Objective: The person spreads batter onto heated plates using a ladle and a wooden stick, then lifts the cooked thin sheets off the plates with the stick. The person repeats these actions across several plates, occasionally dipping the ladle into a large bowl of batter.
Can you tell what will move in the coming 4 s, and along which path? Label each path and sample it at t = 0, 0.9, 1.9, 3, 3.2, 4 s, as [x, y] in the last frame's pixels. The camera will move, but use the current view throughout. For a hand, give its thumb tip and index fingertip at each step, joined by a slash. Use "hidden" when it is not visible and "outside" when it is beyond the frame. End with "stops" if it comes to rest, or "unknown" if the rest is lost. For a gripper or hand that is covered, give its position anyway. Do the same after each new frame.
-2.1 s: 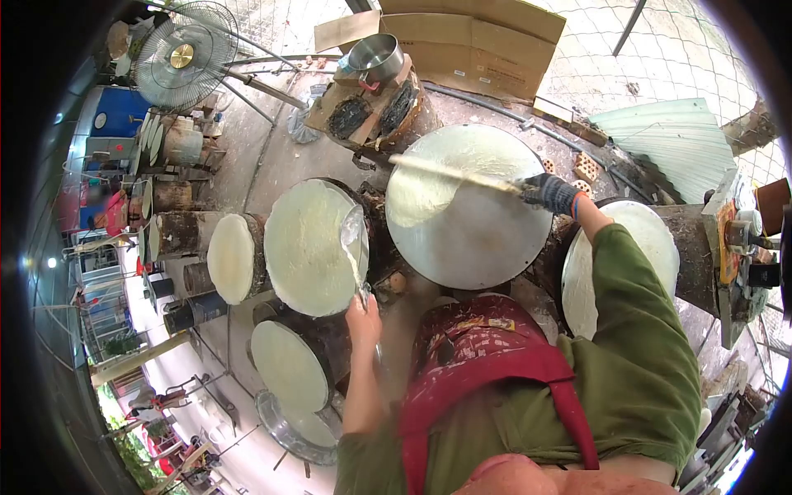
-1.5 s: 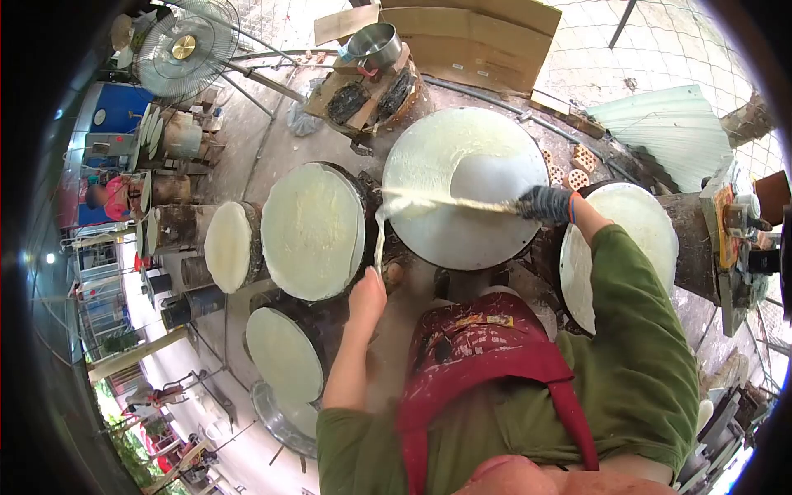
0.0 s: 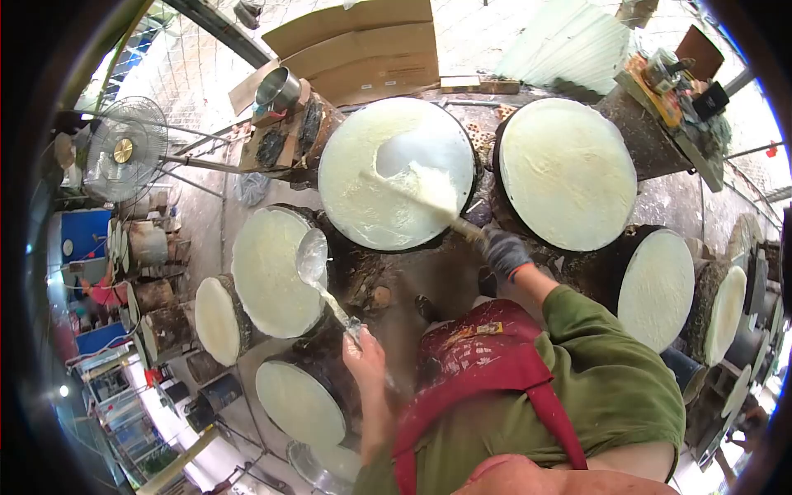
metal ladle: [332, 301] [359, 263] [347, 209] [323, 232] [308, 193] [333, 357]
long flat wooden stick: [439, 214] [395, 140] [428, 205] [498, 219] [605, 180] [578, 101]
left hand: [366, 330]/[367, 327] [383, 303]/[387, 305] [365, 234]/[368, 241] [292, 258]/[299, 268] [308, 250]/[320, 263] [334, 394]/[349, 386]
right hand: [477, 237]/[482, 231] [434, 170]/[440, 162] [460, 233]/[463, 224] [511, 266]/[514, 260] [614, 232]/[620, 228] [621, 146]/[620, 124]

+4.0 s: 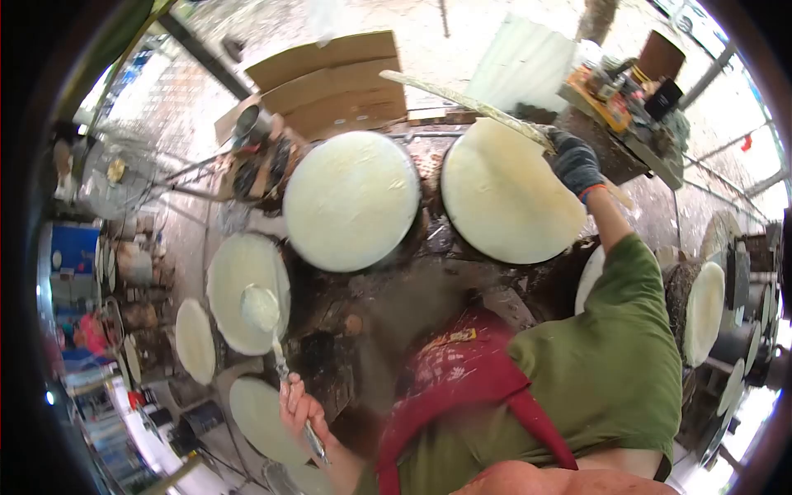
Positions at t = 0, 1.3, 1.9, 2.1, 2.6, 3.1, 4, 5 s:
metal ladle: [278, 353] [251, 469] outside outside outside outside outside [326, 477]
long flat wooden stick: [501, 116] [205, 268] [208, 283] [197, 255] [202, 287] [155, 368] [202, 363] [312, 467]
thin round cooked sheet: [511, 192] [191, 342] [196, 342] [196, 342] [196, 342] [196, 342] hidden hidden
thin round cooked sheet: [246, 292] [246, 292] [246, 292] [246, 292] [251, 301] [191, 377] [190, 350] [198, 341]
left hand: [279, 388]/[291, 380] [263, 483]/[257, 470] outside outside outside outside outside [337, 485]/[337, 484]
right hand: [547, 152]/[546, 132] [220, 259]/[210, 250] [211, 271]/[198, 258] [209, 267]/[196, 256] [209, 273]/[198, 271] [148, 354]/[140, 354] [198, 348]/[194, 350] [335, 486]/[335, 479]

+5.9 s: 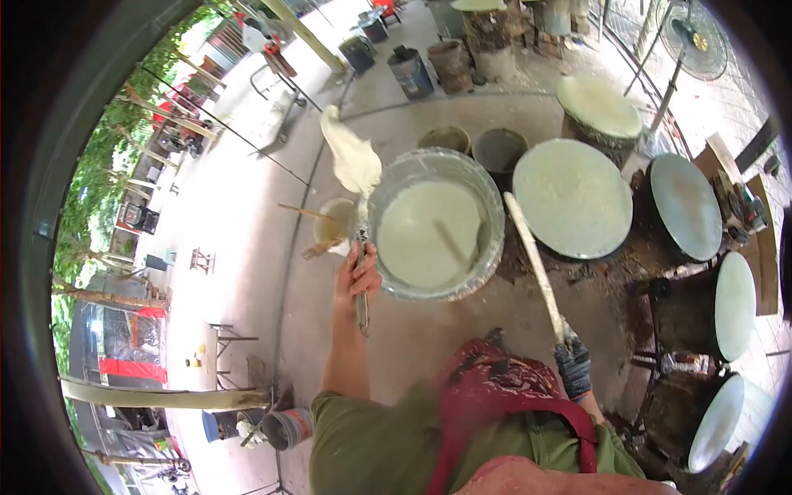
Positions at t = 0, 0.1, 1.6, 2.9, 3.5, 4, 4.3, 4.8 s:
metal ladle: [363, 213] [357, 210] [703, 169] [671, 171] [660, 191] [662, 172] [667, 186] [679, 206]
long flat wooden stick: [541, 275] [552, 266] [708, 241] [710, 206] [699, 209] [704, 214] [699, 205] [698, 224]
left hand: [353, 244]/[371, 250] [347, 220]/[361, 225] [706, 185]/[701, 179] [679, 193]/[679, 199] [666, 209]/[666, 216] [667, 188]/[660, 189] [668, 199]/[662, 196] [678, 217]/[672, 218]
right hand: [558, 346]/[562, 331] [564, 336]/[568, 323] [705, 248]/[703, 250] [720, 226]/[717, 226] [714, 229]/[711, 232] [721, 227]/[718, 228] [714, 225]/[712, 227] [699, 242]/[691, 240]

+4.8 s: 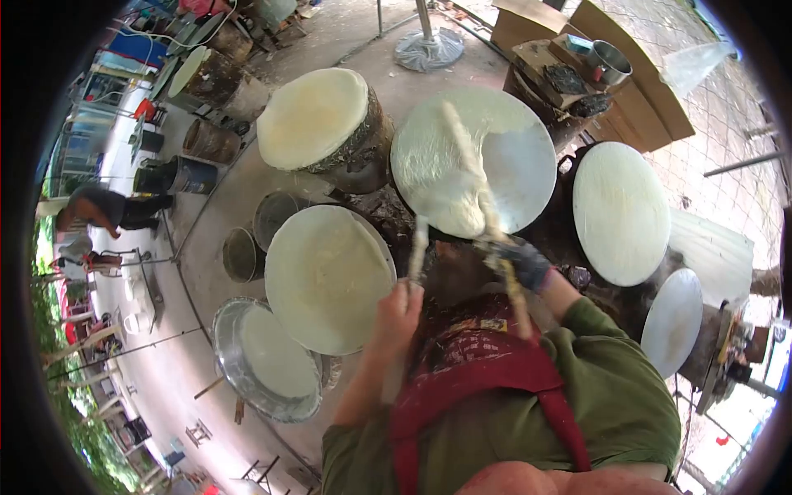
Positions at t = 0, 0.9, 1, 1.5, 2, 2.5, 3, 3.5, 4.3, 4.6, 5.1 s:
metal ladle: [417, 257] [372, 309] [385, 310] [420, 285] [427, 286] [483, 161] [473, 194] [542, 190] [694, 358] [716, 304] [710, 284]
long flat wooden stick: [486, 210] [517, 194] [508, 230] [533, 191] [511, 158] [547, 190] [533, 223] [524, 264] [676, 379] [679, 368] [668, 359]
left hand: [415, 291]/[410, 291] [398, 338]/[401, 342] [409, 340]/[412, 344] [442, 320]/[444, 322] [450, 321]/[449, 326] [492, 178]/[493, 192] [484, 204]/[491, 211] [521, 207]/[536, 224] [693, 365]/[687, 362] [702, 324]/[703, 315] [698, 303]/[696, 303]
right hand: [497, 244]/[485, 241] [525, 235]/[529, 234] [527, 251]/[533, 247] [555, 219]/[559, 222] [542, 200]/[545, 196] [569, 218]/[561, 220] [529, 246]/[521, 249] [544, 286]/[540, 279] [657, 396]/[657, 394] [664, 385]/[661, 382] [656, 369]/[653, 367]

